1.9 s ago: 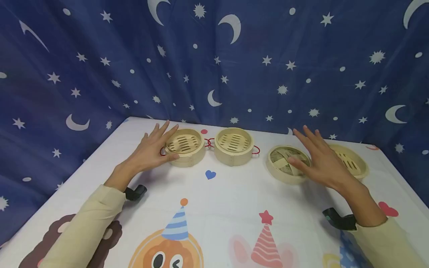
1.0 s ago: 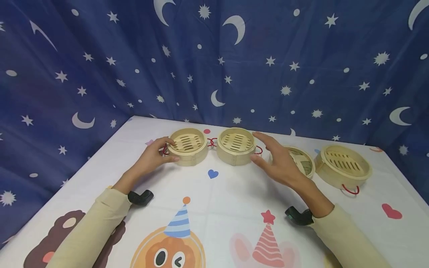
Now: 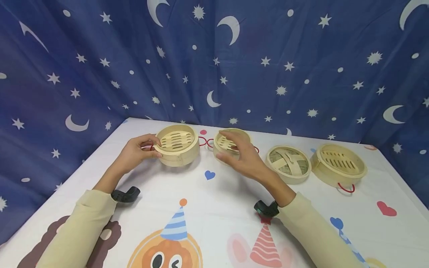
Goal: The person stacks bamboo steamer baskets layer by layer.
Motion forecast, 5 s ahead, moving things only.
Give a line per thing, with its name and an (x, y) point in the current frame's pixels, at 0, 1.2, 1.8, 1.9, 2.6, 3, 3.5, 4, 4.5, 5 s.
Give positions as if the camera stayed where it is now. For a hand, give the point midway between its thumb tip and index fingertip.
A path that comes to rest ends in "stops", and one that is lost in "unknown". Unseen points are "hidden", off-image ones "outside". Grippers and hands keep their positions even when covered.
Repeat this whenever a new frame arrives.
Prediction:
bamboo steamer basket with red handles: (177, 144) (213, 160) (233, 172) (236, 174) (240, 185) stops
left hand: (161, 150) (193, 163) (213, 175) (215, 177) (222, 188) (222, 188) (222, 189) (223, 188) (222, 188) (219, 179)
right hand: (218, 144) (231, 158) (253, 174) (256, 176) (261, 190) (260, 191) (260, 191) (260, 187) (261, 184) (261, 183)

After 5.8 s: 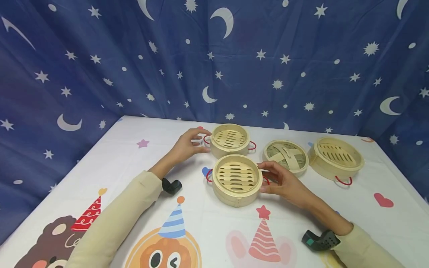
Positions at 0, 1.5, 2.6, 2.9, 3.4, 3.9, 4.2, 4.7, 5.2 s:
bamboo steamer basket with red handles: (230, 140) (227, 137) (225, 135) (226, 141) (232, 153) (237, 159) (237, 162) (238, 164) (239, 167)
left hand: (210, 142) (216, 143) (208, 141) (208, 146) (214, 157) (217, 164) (218, 167) (220, 171) (221, 174)

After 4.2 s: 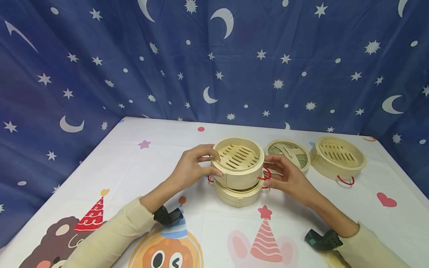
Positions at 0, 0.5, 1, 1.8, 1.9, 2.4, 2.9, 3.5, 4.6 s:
right hand: (263, 172) (266, 175) (266, 179) (266, 179) (267, 178) (269, 177) (270, 176) (270, 175) (272, 171)

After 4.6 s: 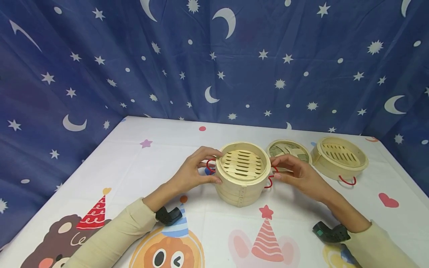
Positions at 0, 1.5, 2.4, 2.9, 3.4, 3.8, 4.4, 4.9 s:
bamboo steamer basket with red handles: (340, 158) (340, 158) (339, 158) (339, 157) (342, 148) (339, 144) (325, 134) (307, 127)
right hand: (274, 171) (355, 155) (351, 168) (354, 164) (358, 155) (356, 150) (345, 142) (329, 136)

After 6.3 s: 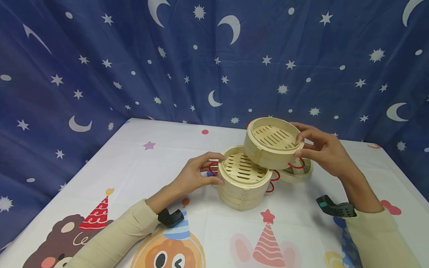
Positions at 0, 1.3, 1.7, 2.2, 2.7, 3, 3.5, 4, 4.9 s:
bamboo steamer basket with red handles: (273, 142) (258, 151) (254, 152) (251, 154) (250, 155) (250, 156) (249, 157) stops
left hand: (223, 171) (223, 164) (221, 161) stops
right hand: (294, 149) (281, 156) (278, 158) (275, 160) (274, 161) (274, 162) (273, 164) (270, 173) (268, 158)

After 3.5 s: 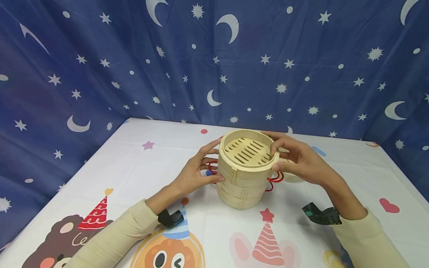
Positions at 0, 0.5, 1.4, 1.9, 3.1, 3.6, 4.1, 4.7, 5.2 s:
right hand: (271, 163) (269, 173) (267, 157) (268, 156) (267, 154) (268, 158) (268, 158) (302, 145) (303, 163)

